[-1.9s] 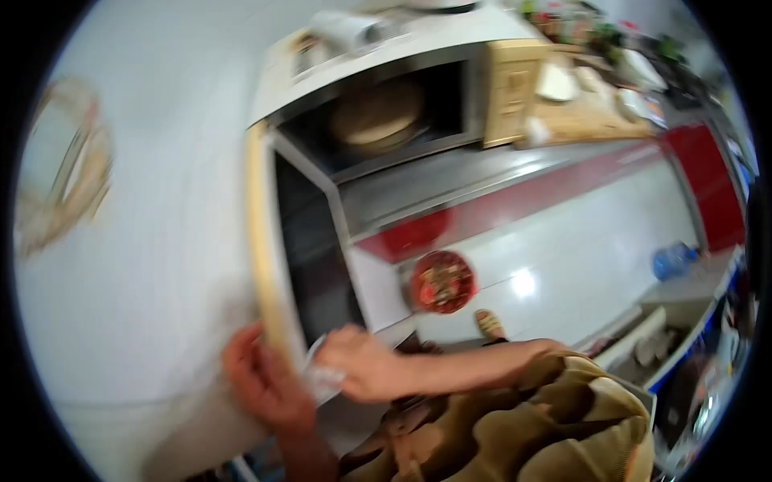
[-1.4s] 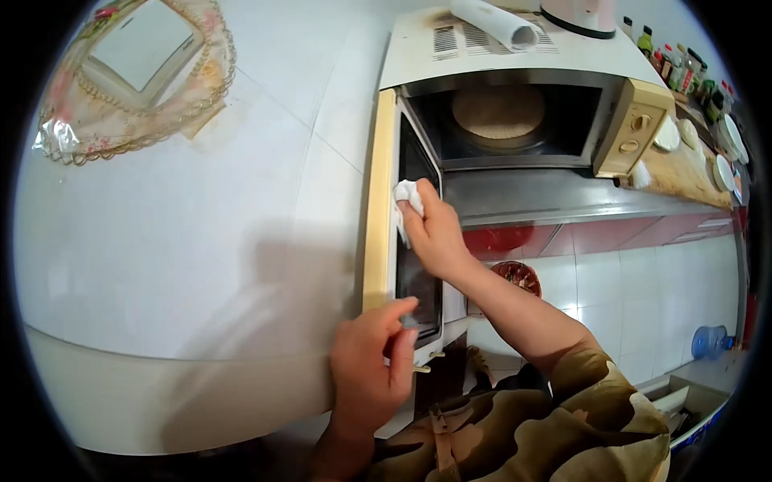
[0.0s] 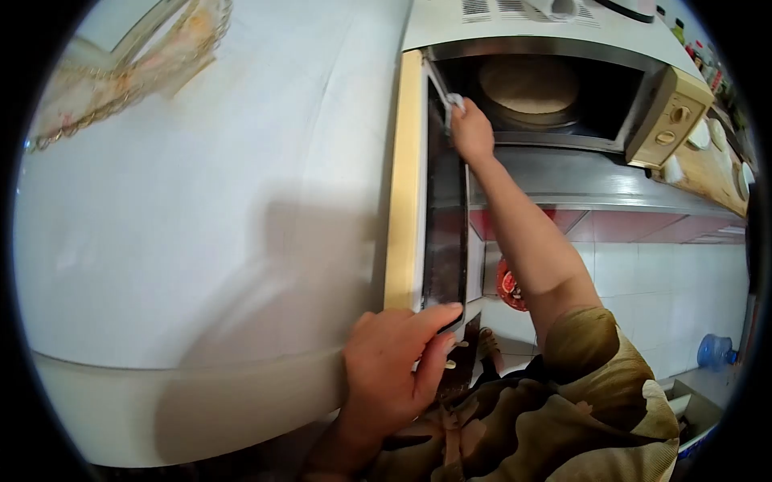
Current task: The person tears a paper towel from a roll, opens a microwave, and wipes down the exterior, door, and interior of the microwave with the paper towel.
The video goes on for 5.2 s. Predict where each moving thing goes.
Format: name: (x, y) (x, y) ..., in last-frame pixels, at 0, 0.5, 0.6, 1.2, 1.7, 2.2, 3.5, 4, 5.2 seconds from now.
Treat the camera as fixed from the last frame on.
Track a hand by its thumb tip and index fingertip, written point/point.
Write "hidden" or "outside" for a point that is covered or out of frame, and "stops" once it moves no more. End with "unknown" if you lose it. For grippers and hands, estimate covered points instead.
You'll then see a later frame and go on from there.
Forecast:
crumpled white paper towel: (454, 107) (472, 228) (471, 232) (468, 224) (469, 167) (466, 302) (444, 364) (439, 343) (434, 378)
left hand: (443, 333)/(450, 309) (450, 336)/(456, 312) (448, 337)/(453, 312) (459, 342)/(454, 315) (456, 341)/(453, 314) (423, 330)/(424, 300) (419, 331)/(420, 311) (406, 340)/(411, 302) (407, 328)/(407, 294)
right hand: (454, 105)/(457, 109) (472, 226)/(470, 220) (470, 236)/(467, 233) (466, 228)/(468, 225) (469, 168)/(472, 171) (467, 300)/(467, 299) (441, 361)/(450, 352) (432, 340)/(431, 332) (445, 371)/(451, 365)

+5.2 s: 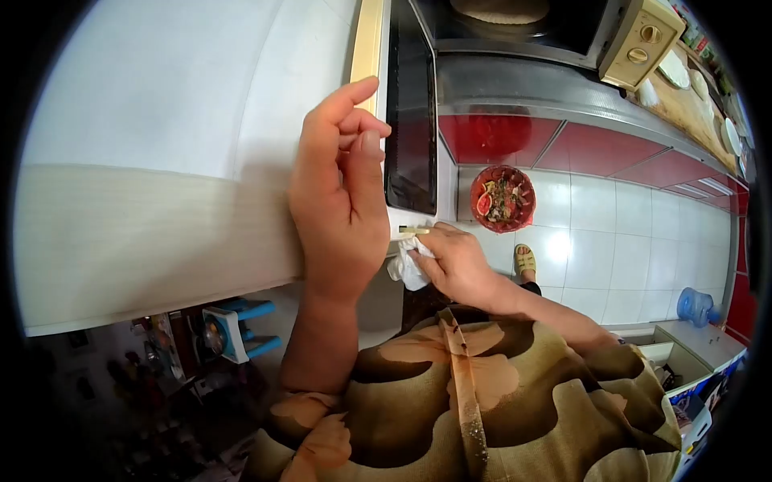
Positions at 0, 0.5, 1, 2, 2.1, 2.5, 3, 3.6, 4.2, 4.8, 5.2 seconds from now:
crumpled white paper towel: (410, 264) (429, 229) (452, 178) (464, 216) (441, 221) (449, 214) (431, 214) (412, 241) (419, 230) (421, 195) (400, 232)
left hand: (369, 132)/(368, 89) (377, 137)/(379, 95) (389, 140)/(398, 98) (386, 134)/(386, 97) (394, 133)/(395, 97) (394, 137)/(394, 102) (402, 139)/(399, 100) (407, 148)/(402, 109) (411, 147)/(402, 105) (376, 127)/(374, 82) (372, 128)/(371, 80)
right hand: (421, 255)/(427, 247) (429, 230)/(430, 221) (455, 173)/(452, 165) (474, 208)/(461, 199) (440, 221)/(434, 204) (454, 220)/(447, 204) (435, 227)/(428, 213) (420, 239)/(417, 228) (423, 230)/(421, 219) (433, 195)/(426, 175) (413, 226)/(403, 225)

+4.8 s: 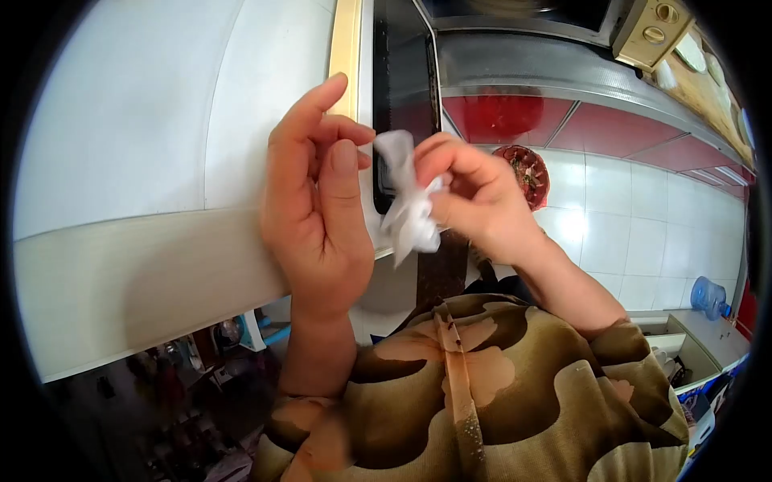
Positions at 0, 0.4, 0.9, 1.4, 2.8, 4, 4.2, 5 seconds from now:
crumpled white paper towel: (409, 205) (388, 247) (458, 145) (436, 235) (447, 191) (454, 176) (441, 201) (429, 32)
left hand: (339, 143)/(335, 87) (333, 145)/(328, 86) (341, 149)/(336, 92) (353, 146)/(346, 89) (388, 154)/(364, 97) (380, 172)/(357, 109) (387, 170)/(360, 102) (383, 173)/(347, 114)
right hand: (423, 204)/(413, 183) (402, 239)/(390, 240) (471, 155)/(466, 142) (441, 230)/(435, 220) (453, 187)/(449, 177) (458, 185)/(456, 171) (440, 216)/(436, 200) (433, 29)/(433, 26)

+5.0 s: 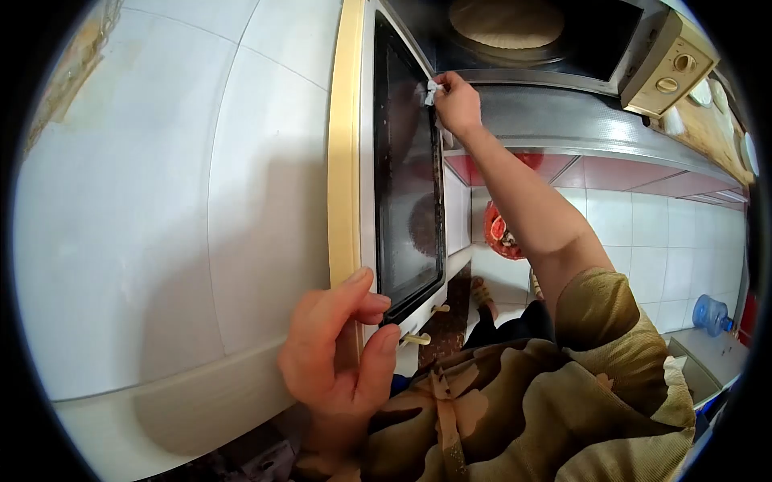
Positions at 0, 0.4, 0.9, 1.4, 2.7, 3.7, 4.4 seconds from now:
crumpled white paper towel: (433, 90) (457, 121) (437, 111) (439, 93) (440, 231) (444, 147) outside
left hand: (391, 323)/(355, 274) (401, 321)/(370, 277) (403, 325)/(373, 277) (400, 322)/(373, 276) (382, 319)/(357, 270) (395, 312)/(372, 265) (369, 312)/(341, 269)
right hand: (437, 87)/(437, 83) (462, 109)/(454, 95) (443, 120)/(437, 105) (449, 99)/(439, 83) (446, 234)/(445, 222) (442, 144)/(447, 139) outside

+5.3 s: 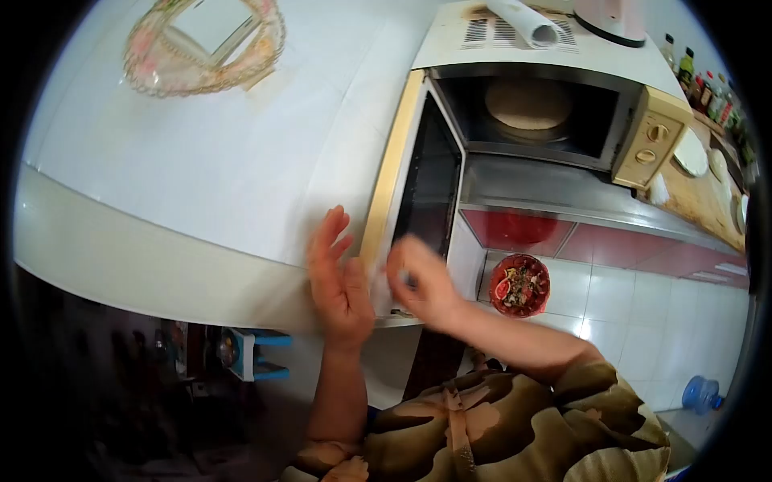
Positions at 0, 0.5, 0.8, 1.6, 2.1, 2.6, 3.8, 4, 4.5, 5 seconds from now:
crumpled white paper towel: (385, 289) (380, 311) (420, 137) (429, 181) (436, 269) (414, 277) (600, 196) (627, 141) (629, 86) (610, 156)
left hand: (350, 257)/(329, 214) (345, 264)/(323, 214) (350, 259)/(329, 213) (358, 256)/(338, 214) (362, 261)/(344, 213) (368, 262)/(358, 214) (393, 273)/(391, 226) (393, 266)/(378, 221) (413, 251)/(394, 210) (405, 246)/(382, 208)
right hand: (388, 273)/(391, 271) (389, 300)/(385, 294) (425, 139)/(428, 135) (433, 182)/(435, 173) (440, 265)/(443, 257) (415, 279)/(419, 269) (611, 205)/(615, 198) (631, 160)/(631, 149) (615, 111)/(637, 90) (595, 164)/(612, 155)

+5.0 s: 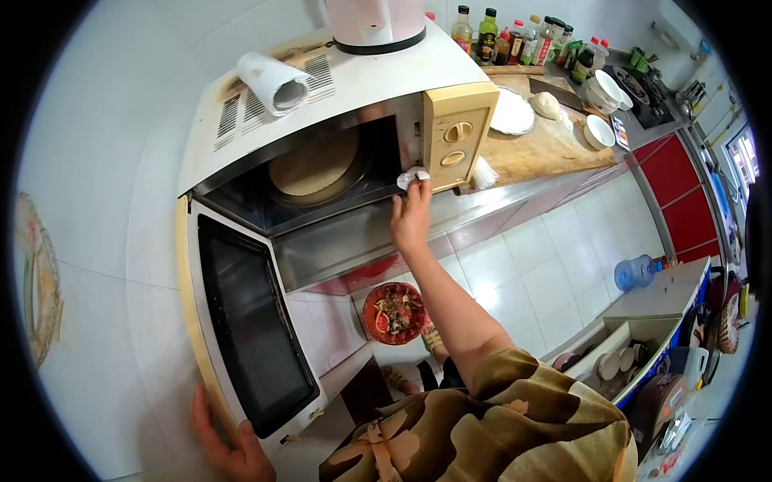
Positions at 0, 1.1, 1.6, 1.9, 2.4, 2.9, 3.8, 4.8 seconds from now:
crumpled white paper towel: (411, 178) (404, 187) (398, 133) (403, 192) (399, 130) (405, 178) (342, 132) (247, 213)
right hand: (397, 195)/(414, 176) (396, 182)/(401, 184) (399, 152)/(405, 131) (403, 196)/(412, 188) (391, 150)/(416, 124) (395, 183)/(410, 177) (348, 132)/(356, 127) (253, 211)/(244, 204)

